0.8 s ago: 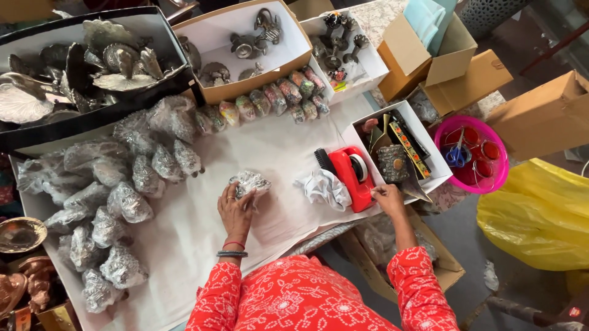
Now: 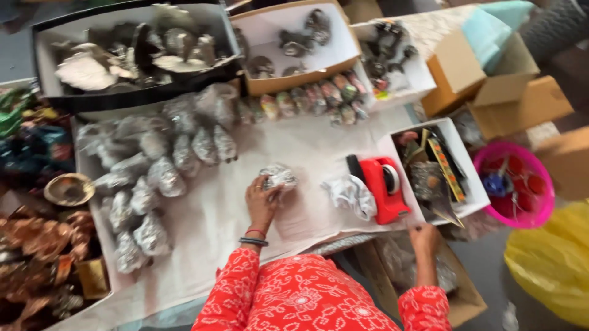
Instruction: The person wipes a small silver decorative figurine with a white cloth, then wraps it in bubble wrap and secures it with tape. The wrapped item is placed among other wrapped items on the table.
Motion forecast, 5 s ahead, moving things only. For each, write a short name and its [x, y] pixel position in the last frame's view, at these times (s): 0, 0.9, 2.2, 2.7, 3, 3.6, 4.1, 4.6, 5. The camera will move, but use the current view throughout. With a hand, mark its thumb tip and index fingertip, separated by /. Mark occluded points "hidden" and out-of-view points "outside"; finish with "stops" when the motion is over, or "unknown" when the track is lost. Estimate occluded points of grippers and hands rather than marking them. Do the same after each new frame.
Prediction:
bubble-wrapped silver figurine: [278, 178] [268, 178] [264, 178] [267, 181] [272, 184] [273, 183] [271, 185] [263, 187] [250, 199]
left hand: [280, 193]/[280, 186] [277, 191]/[277, 184] [274, 192]/[269, 185] [275, 195]/[272, 191] [276, 197]/[273, 192] [256, 199]/[252, 195] [255, 195]/[250, 191] [245, 186]/[254, 185] [236, 192]/[243, 190]
right hand: [403, 224]/[407, 223] [290, 192]/[289, 193] [283, 184]/[280, 183] [278, 179]/[270, 177] [280, 174]/[282, 161] [277, 188]/[287, 172] [275, 188]/[292, 168] [268, 195]/[276, 176] [253, 210]/[251, 188]

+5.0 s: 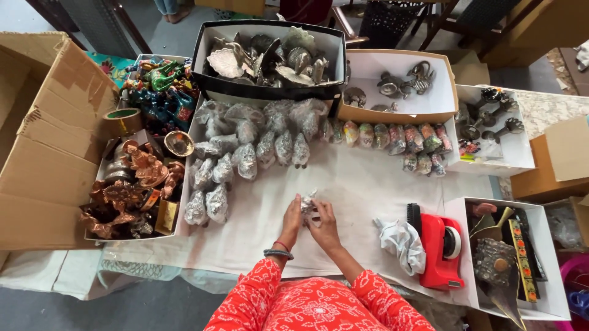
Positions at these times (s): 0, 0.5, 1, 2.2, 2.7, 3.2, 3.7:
bubble-wrapped silver figurine: [309, 207] [302, 206] [245, 198] [235, 196] stops
left hand: [299, 196]/[304, 198] [309, 215]/[297, 199] [254, 206]/[246, 205] [247, 202]/[228, 205] [242, 200]/[229, 203] [244, 207]/[228, 208] [294, 234]/[286, 216]
right hand: [308, 217]/[314, 198] [329, 232]/[334, 219] [334, 229]/[334, 221] stops

